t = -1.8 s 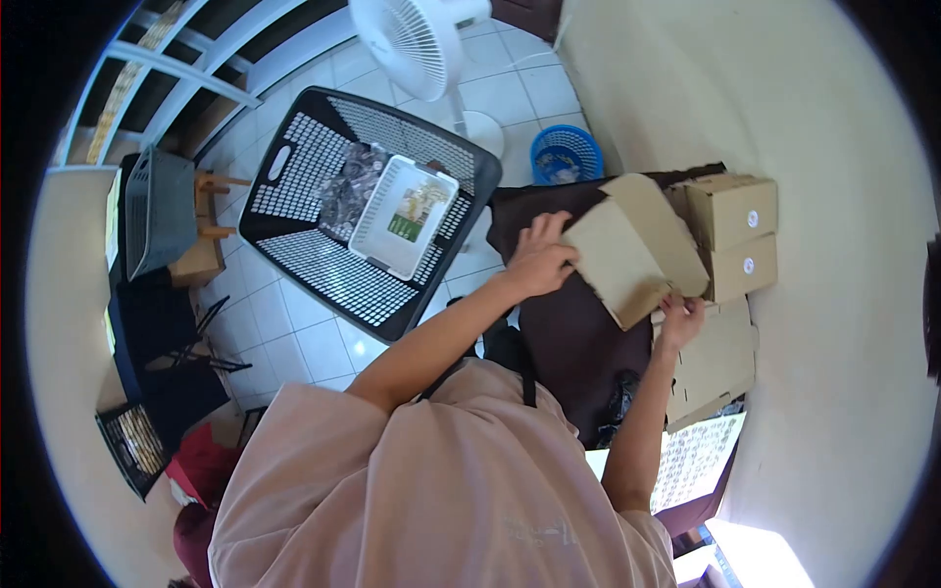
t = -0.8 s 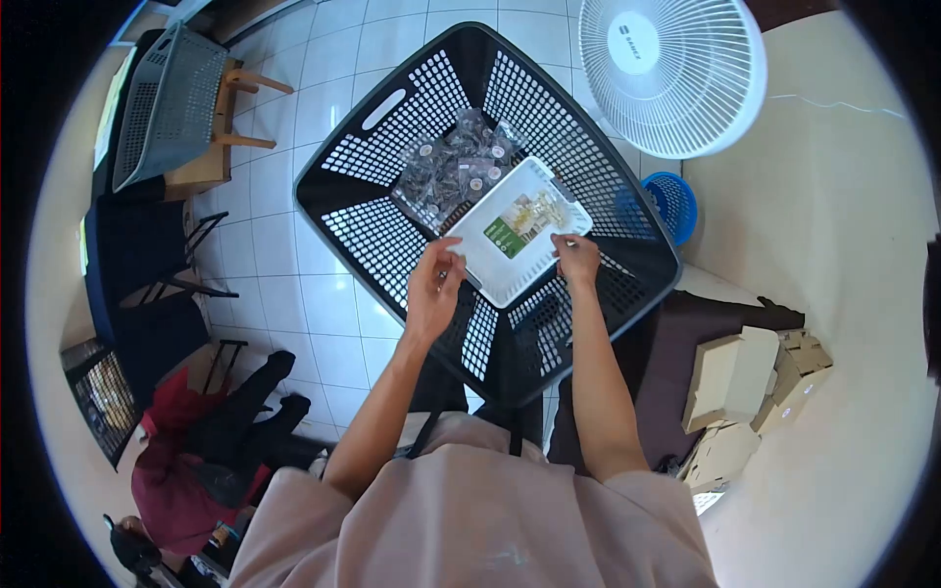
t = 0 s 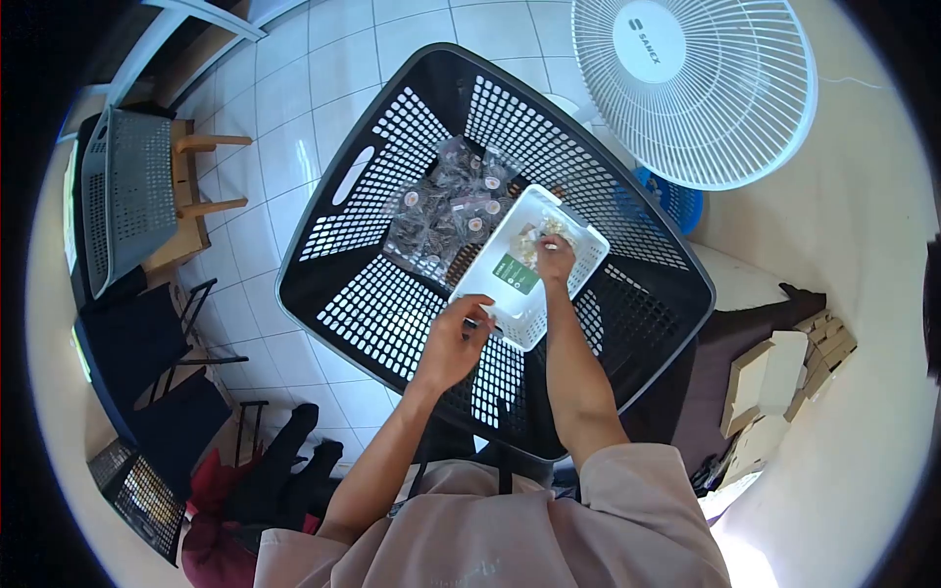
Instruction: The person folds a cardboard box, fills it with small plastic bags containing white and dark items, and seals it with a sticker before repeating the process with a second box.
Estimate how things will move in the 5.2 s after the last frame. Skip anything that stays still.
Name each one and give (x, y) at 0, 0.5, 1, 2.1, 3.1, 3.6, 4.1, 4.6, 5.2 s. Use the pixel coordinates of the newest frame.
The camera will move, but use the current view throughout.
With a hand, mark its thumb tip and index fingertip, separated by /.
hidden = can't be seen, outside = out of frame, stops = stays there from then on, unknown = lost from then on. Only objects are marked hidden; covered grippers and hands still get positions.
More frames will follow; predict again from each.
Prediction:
small bag of white items: (529, 243) (528, 266) (493, 300) (751, 421) (743, 411) (734, 418) stops
small bag of white items: hidden (562, 233) (555, 230) (760, 422) (743, 414) (739, 409) (737, 413) (743, 401) (740, 415)
small bag of white items: hidden hidden hidden (555, 227) (555, 227) (555, 227) (555, 227) (546, 236) (536, 246)
left hand: (491, 324)/(491, 306) (524, 289)/(520, 258) (508, 313)/(505, 297) (756, 442)/(757, 423) (733, 438)/(737, 430) (712, 409)/(724, 403) (552, 253)/(560, 231) (545, 262)/(554, 237) (537, 264)/(547, 246)
right hand: (538, 238)/(543, 238) (538, 265)/(540, 265) (557, 251)/(566, 239) (762, 425)/(765, 420) (747, 411)/(752, 401) (746, 413)/(756, 401) (737, 425)/(746, 412) (742, 409)/(747, 412) (738, 421)/(746, 405)

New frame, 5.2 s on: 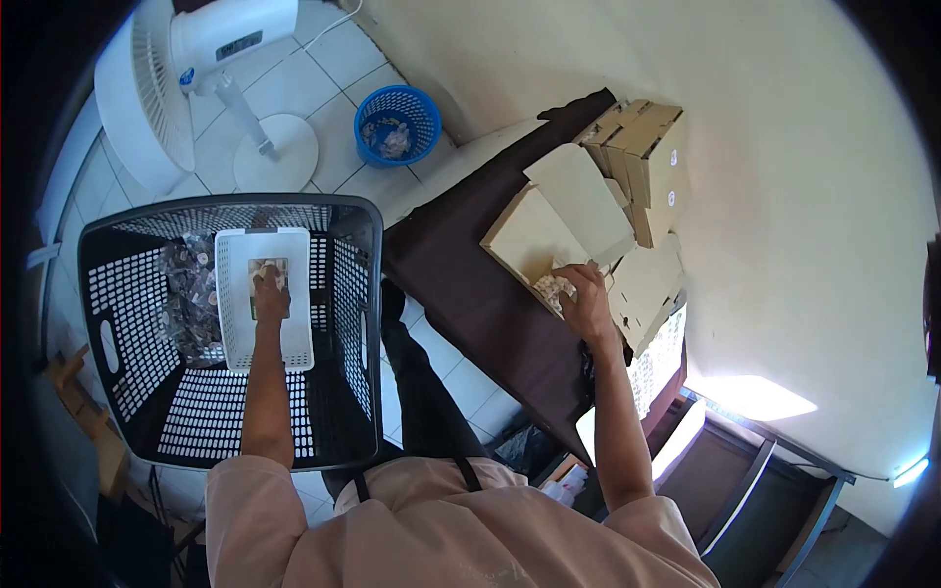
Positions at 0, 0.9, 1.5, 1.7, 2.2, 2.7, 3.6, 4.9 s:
small bag of white items: (269, 275) (586, 336) (587, 265) (571, 268) (562, 268) stops
clear bag of dark items: hidden hidden hidden hidden hidden hidden (213, 243) (470, 272)
left hand: (278, 289)/(275, 269) (585, 356)/(584, 282) (468, 358)/(445, 317) (416, 373)/(390, 340) (191, 368)/(188, 368) (181, 305)/(189, 323) (192, 354)/(186, 350) (172, 352)/(167, 358)
right hand: (565, 293)/(559, 271) (596, 344)/(587, 319) (592, 271)/(598, 262) (581, 269)/(581, 258) (594, 275)/(599, 263) (443, 399)/(442, 384) (202, 288)/(191, 280) (496, 301)/(488, 305)

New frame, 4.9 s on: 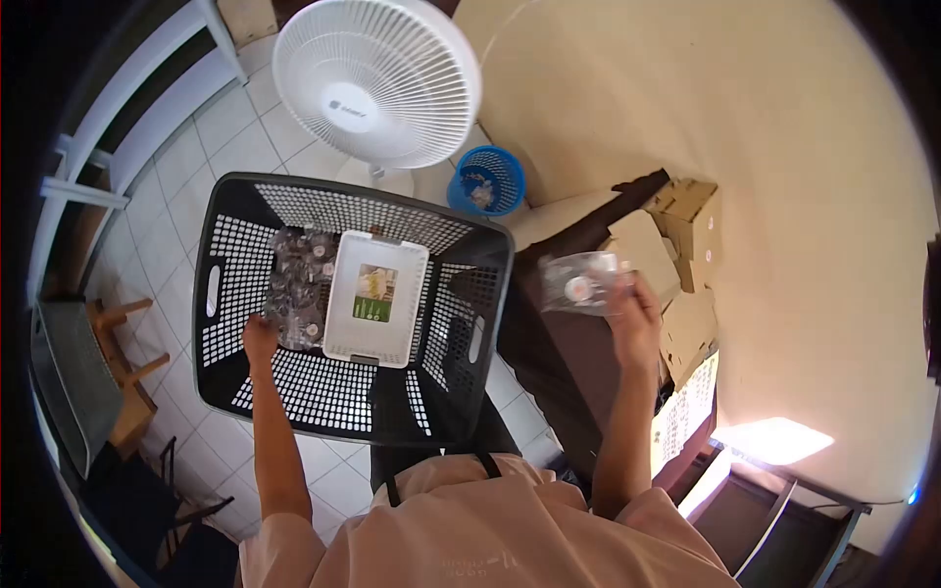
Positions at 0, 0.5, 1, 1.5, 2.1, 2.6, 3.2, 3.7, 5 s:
clear bag of dark items: (582, 284) (594, 269) (607, 271) stops
clear bag of dark items: (279, 326) (345, 313) (543, 308) (609, 330) (584, 360) (322, 386) (282, 367) (292, 350) (287, 340)
clear bag of dark items: hidden hidden hidden hidden hidden hidden hidden (277, 300) (504, 359)
left hand: (269, 322)/(262, 326) (350, 344)/(325, 317) (556, 333)/(545, 306) (591, 329)/(598, 326) (602, 378)/(592, 361) (318, 400)/(315, 395) (268, 373)/(269, 379) (282, 354)/(281, 358) (500, 379)/(504, 379)
right hand: (616, 286)/(612, 287) (621, 264)/(623, 262) (636, 291)/(651, 265) (652, 322)/(651, 318) (610, 355)/(606, 352) (387, 320)/(388, 318) (299, 290)/(301, 285) (268, 308)/(270, 292) (518, 337)/(499, 333)

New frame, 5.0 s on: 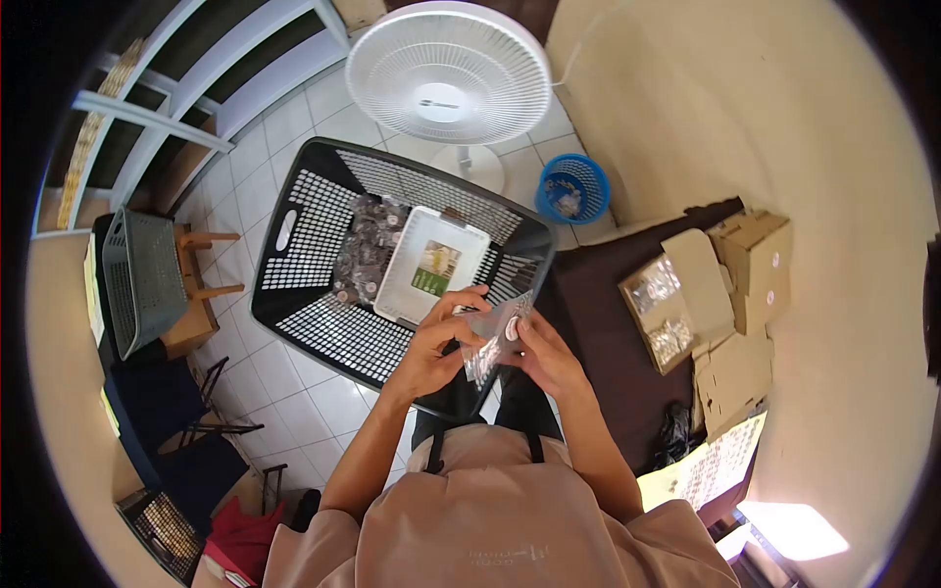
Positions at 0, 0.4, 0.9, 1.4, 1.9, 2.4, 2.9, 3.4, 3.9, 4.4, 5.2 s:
clear bag of dark items: (497, 334) (603, 346) (660, 312) (658, 285) stops
clear bag of dark items: hidden hidden hidden hidden hidden (360, 282) (351, 278) (389, 293) (560, 345) (664, 337) (684, 338)
left hand: (483, 348)/(482, 346) (578, 335)/(578, 331) (634, 350)/(630, 340) (537, 353)/(534, 351) (434, 322)/(436, 320) (348, 281)/(344, 267) (352, 273)/(348, 273) (379, 281)/(374, 279) (544, 345)/(542, 341) (630, 373)/(626, 365) (662, 324)/(672, 305)
right hand: (520, 318)/(508, 313) (612, 357)/(625, 329) (675, 316)/(682, 302) (660, 288)/(674, 276) (648, 279)/(657, 269) (654, 329)/(666, 323) (545, 347)/(550, 343) (387, 306)/(399, 288) (561, 354)/(559, 340) (666, 351)/(671, 334) (692, 333)/(690, 327)

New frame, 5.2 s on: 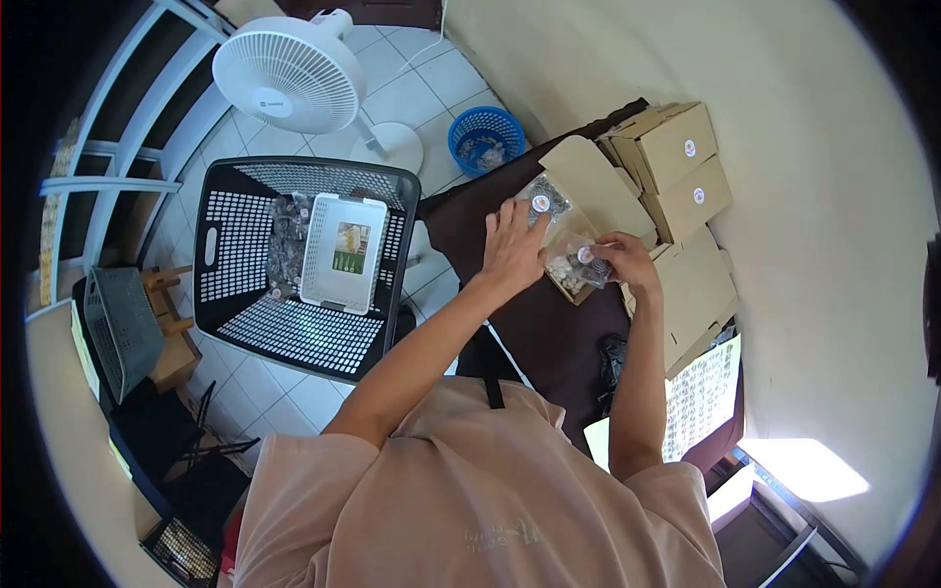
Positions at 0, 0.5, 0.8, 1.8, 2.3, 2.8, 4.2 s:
clear bag of dark items: (279, 288) (279, 288) (279, 288) (279, 288) (279, 288) (276, 288) (329, 276)
clear bag of dark items: (582, 257) (569, 244) (555, 243) (550, 246) stops
left hand: (542, 245)/(546, 220) (540, 233)/(541, 204) (536, 240)/(543, 210) (524, 258)/(532, 234) (301, 281)/(298, 270) (277, 282)/(270, 282) (284, 258)/(284, 244)
right hand: (594, 250)/(596, 245) (576, 235)/(581, 232) (556, 237)/(567, 227) (567, 243)/(567, 233) (571, 248)/(573, 240) (517, 279)/(520, 275) (318, 270)/(324, 247)

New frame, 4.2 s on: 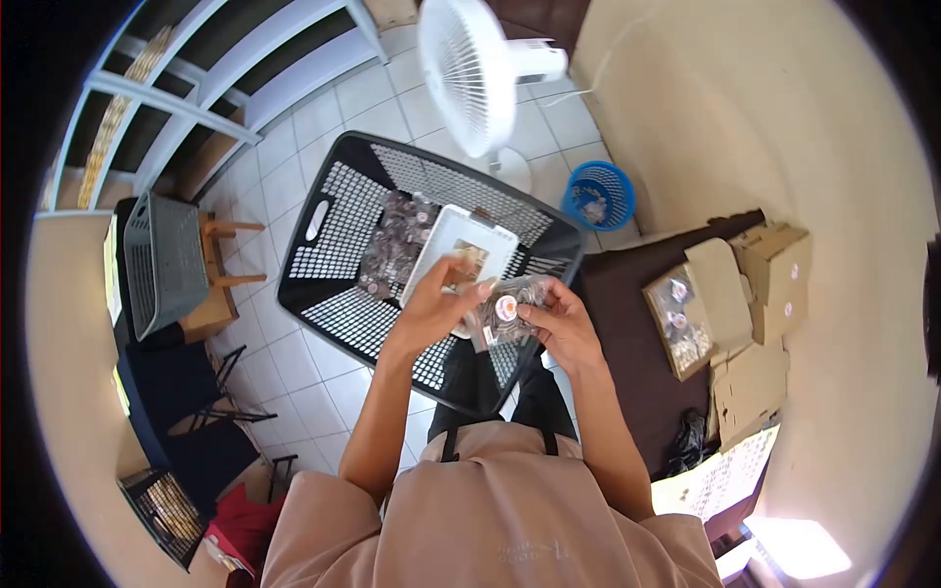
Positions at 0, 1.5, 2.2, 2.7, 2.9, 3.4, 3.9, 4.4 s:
clear bag of dark items: (509, 312) (704, 313) (694, 305) (690, 308) (689, 307) (695, 301) (685, 308) (685, 311)
left hand: (486, 286)/(475, 266) (683, 302)/(694, 291) (683, 306)/(692, 295) (686, 311)/(694, 299) (689, 323)/(697, 311) (683, 315)/(686, 310) stops
right hand: (520, 309)/(525, 285) (723, 324)/(729, 322) (711, 311)/(719, 304) (705, 308)/(702, 297) (707, 310)/(704, 294) (715, 307)/(717, 284) (700, 306)/(698, 282) (694, 314)/(691, 292)

